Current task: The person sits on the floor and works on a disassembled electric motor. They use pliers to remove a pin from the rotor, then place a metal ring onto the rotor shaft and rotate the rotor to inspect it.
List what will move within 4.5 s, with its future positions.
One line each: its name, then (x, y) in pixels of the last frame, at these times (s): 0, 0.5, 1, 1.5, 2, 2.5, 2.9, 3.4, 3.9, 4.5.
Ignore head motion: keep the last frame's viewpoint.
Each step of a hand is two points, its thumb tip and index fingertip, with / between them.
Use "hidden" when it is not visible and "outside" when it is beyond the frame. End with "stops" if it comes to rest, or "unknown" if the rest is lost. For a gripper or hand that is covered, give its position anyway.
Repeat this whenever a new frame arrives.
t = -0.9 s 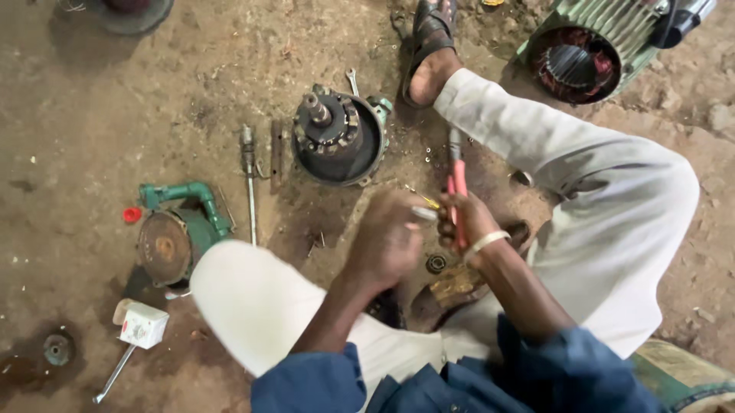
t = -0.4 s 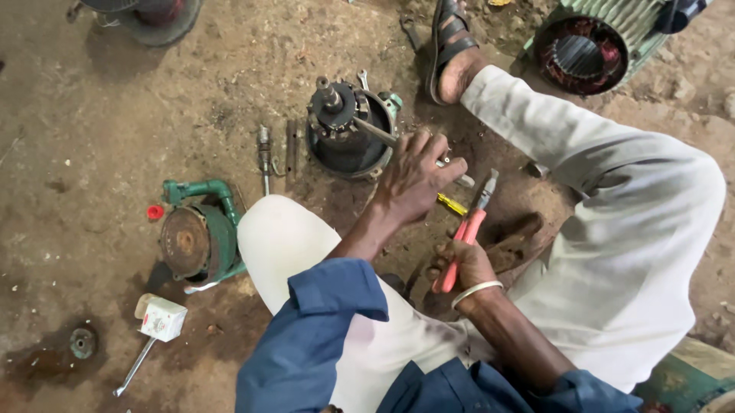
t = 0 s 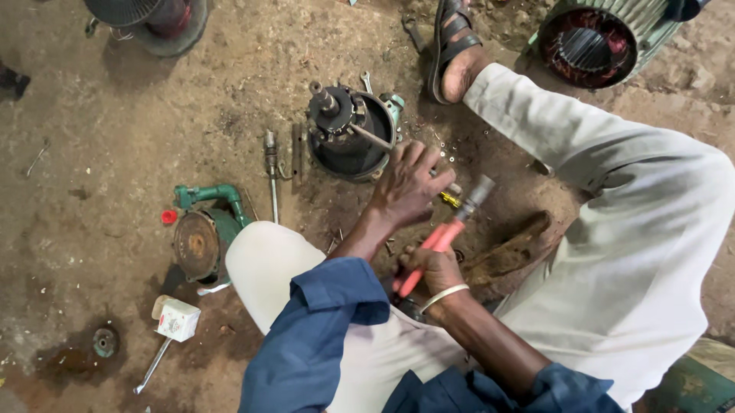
red-handled pliers: (444, 235) (471, 249) (468, 252) (463, 244) (494, 206) (501, 200) (473, 198) (440, 188) (484, 171) (476, 142)
long metal chisel: (405, 158) (403, 163) (402, 160) (399, 160) (462, 168) (491, 175) (457, 181) (422, 166) (423, 139) (424, 105)
motor rotor with shaft and end cover: (347, 127) (347, 127) (347, 127) (347, 127) (347, 127) (335, 114) (347, 114) (359, 111) stops
left hand: (436, 183)/(445, 174) (437, 179)/(437, 177) (433, 183)/(433, 178) (441, 181)/(435, 175) (474, 178)/(456, 149) (355, 102)/(283, 100) (359, 144)/(314, 77) (350, 151)/(312, 69) (484, 103)/(479, 92) (464, 108)/(449, 100)
right hand: (415, 258)/(422, 246) (432, 249)/(431, 248) (431, 257)/(430, 258) (436, 240)/(438, 244) (460, 232)/(462, 215) (472, 220)/(478, 206) (451, 225)/(456, 207) (421, 214)/(426, 192) (461, 183)/(472, 163) (460, 166)/(460, 147)

